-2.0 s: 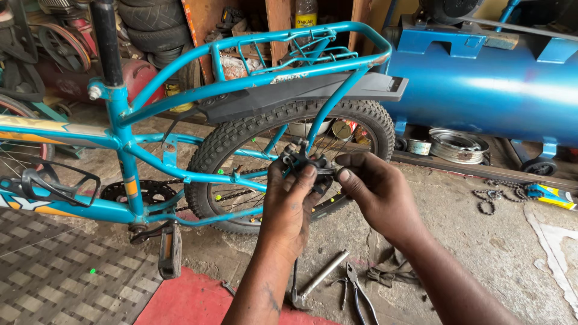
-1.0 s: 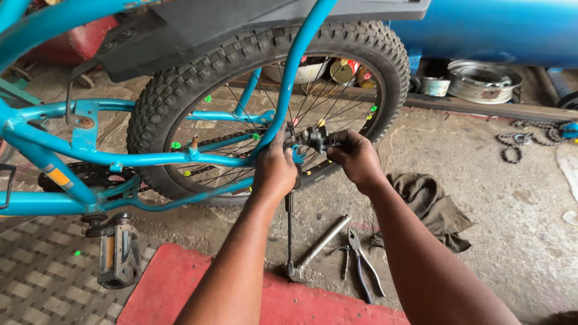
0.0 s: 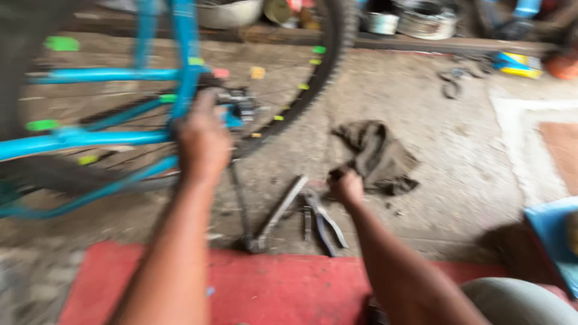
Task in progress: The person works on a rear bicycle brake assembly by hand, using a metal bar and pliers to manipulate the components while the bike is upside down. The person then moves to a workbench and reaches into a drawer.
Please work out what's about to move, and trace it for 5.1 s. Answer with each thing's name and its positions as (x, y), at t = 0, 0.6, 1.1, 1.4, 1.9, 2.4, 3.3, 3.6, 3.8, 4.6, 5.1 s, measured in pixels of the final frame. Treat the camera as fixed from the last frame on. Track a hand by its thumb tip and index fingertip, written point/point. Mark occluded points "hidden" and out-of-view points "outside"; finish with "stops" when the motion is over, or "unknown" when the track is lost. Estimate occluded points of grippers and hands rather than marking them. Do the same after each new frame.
black and silver disc brake caliper: (238, 106) (255, 99) (237, 92) (233, 91) (233, 87) (235, 88) (240, 87) (239, 83) stops
small mounting bolt: (399, 213) (354, 189) (290, 154) (228, 120) (224, 108) (225, 102) hidden hidden hidden hidden hidden
left hand: (220, 109)/(222, 92) (226, 105)/(231, 87) (211, 90)/(212, 76) (205, 91)/(209, 77) (205, 92)/(206, 78) (208, 97)/(213, 79) (244, 88)/(216, 65) (236, 89)/(209, 67) (236, 89)/(204, 62) (226, 85)/(204, 72) (224, 86)/(204, 77)
right hand: (328, 176)/(332, 171) (409, 212)/(409, 216) (271, 117)/(272, 112) (226, 126)/(230, 112) (222, 115)/(229, 106) (223, 106)/(231, 101) (231, 95)/(224, 107) (227, 98)/(222, 103) (231, 96)/(220, 106) (223, 97)/(220, 110) (222, 95)/(221, 110)

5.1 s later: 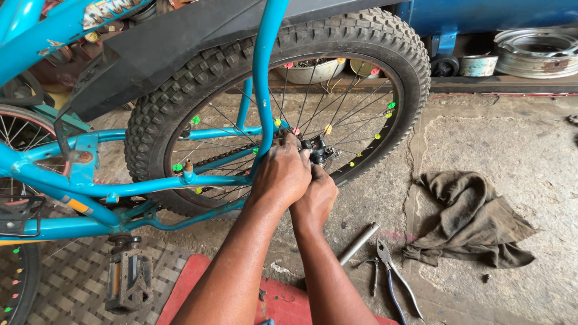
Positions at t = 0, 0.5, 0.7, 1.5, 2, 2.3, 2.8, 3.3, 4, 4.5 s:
black and silver disc brake caliper: (317, 150) (320, 154) (321, 161) (329, 158) (324, 161) (319, 162) (316, 159) (317, 161) (319, 159) (315, 164)
small mounting bolt: (486, 277) (486, 277) (486, 277) (388, 201) (343, 166) hidden hidden hidden hidden hidden
left hand: (306, 152)/(292, 144) (312, 156)/(298, 132) (315, 160)/(301, 142) (326, 181)/(319, 142) (316, 162)/(313, 145) (310, 162)/(307, 146) (307, 155)/(302, 131) (309, 155)/(303, 138) (305, 155)/(301, 138) (300, 168)/(296, 146)
right hand: (303, 159)/(301, 171) (305, 162)/(290, 171) (352, 196)/(339, 209) (492, 279)/(499, 286) (350, 169)/(351, 163) (330, 175)/(332, 172) (339, 172)/(338, 168) (325, 178)/(330, 174) (345, 175)/(341, 170) (342, 179)/(335, 175)

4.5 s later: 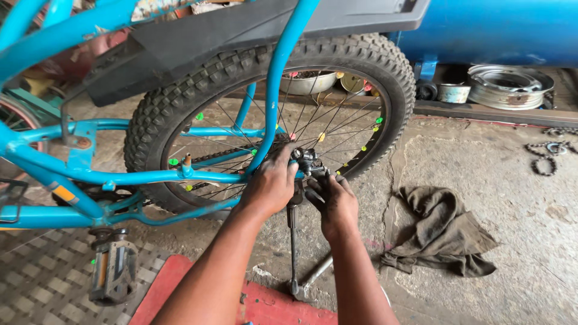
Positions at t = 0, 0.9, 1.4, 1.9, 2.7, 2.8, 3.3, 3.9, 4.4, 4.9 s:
black and silver disc brake caliper: (308, 162) (326, 149) (326, 160) (319, 163) (320, 162) (321, 162) (319, 161) stops
left hand: (295, 165)/(291, 144) (316, 140)/(317, 124) (314, 153)/(310, 139) (309, 156)/(301, 143) (306, 158)/(302, 150) (306, 158)/(303, 151) (303, 156)/(300, 151) stops
right hand: (332, 177)/(326, 174) (323, 176)/(326, 172) (332, 174)/(333, 171) (318, 180)/(321, 178) (313, 175)/(316, 177) (313, 175)/(317, 177) (313, 174)/(312, 179) (320, 173)/(306, 177) stops

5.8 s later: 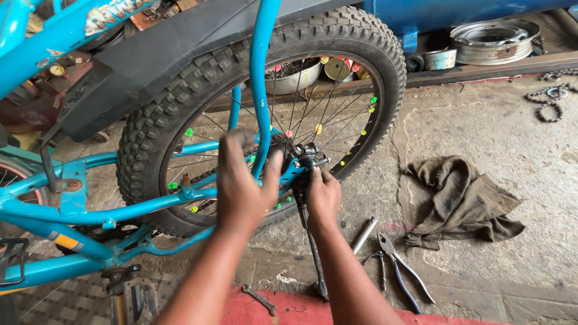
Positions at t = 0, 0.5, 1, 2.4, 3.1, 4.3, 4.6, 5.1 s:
left hand: (278, 153)/(252, 135) (276, 152)/(278, 153) (278, 148)/(280, 152) (281, 159)/(289, 151) (282, 156)/(288, 152) (154, 323)/(127, 301) outside outside
right hand: (316, 167)/(308, 176) (303, 182)/(306, 189) (288, 163)/(296, 168) (306, 174)/(309, 183) (304, 174)/(305, 183) (145, 320)/(144, 307) outside outside

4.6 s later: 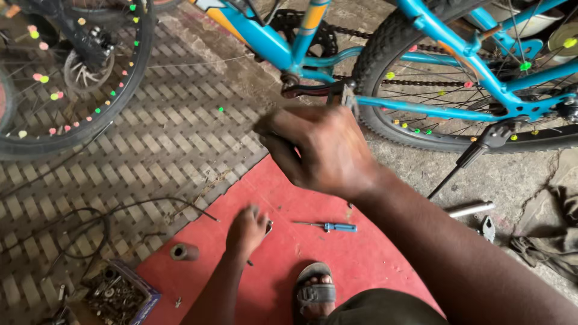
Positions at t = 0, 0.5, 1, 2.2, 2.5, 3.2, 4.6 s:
black and silver disc brake caliper: (570, 108) (570, 108) (570, 108) (560, 126) (570, 124) (551, 118) (557, 120)
L-shaped hex key: (253, 251) (306, 230) hidden (553, 165) (554, 142) (569, 189) outside
left hand: (267, 212)/(258, 212) (295, 239)/(288, 235) (567, 124)/(556, 96) outside/(554, 63) outside/(560, 74) (577, 126)/(539, 75) (577, 128)/(554, 75)
right hand: (269, 140)/(265, 129) (331, 108)/(336, 103) outside (562, 155)/(541, 157) (551, 150)/(545, 147) outside/(570, 167) outside

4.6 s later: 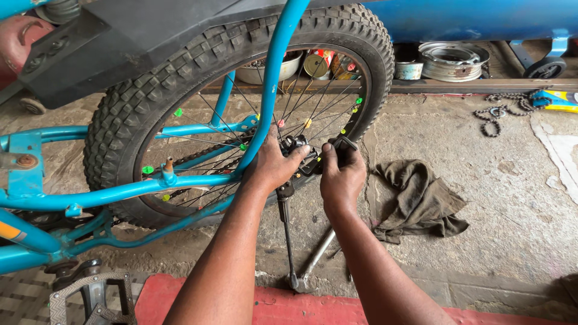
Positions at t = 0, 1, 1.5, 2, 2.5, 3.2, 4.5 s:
L-shaped hex key: (344, 143) (325, 153) (323, 154) (329, 152) (284, 199) (314, 162) (281, 183)
left hand: (309, 149)/(272, 119) (310, 149)/(274, 119) (308, 150)/(275, 120) (308, 149)/(272, 118) (303, 148)/(266, 116) (290, 133)/(270, 120) (284, 137)/(269, 128)
right hand: (328, 146)/(329, 148) (310, 154)/(314, 152) (310, 154)/(314, 151) (317, 150)/(319, 150) (281, 206)/(279, 204) (337, 157)/(332, 145) (248, 224)/(259, 216)

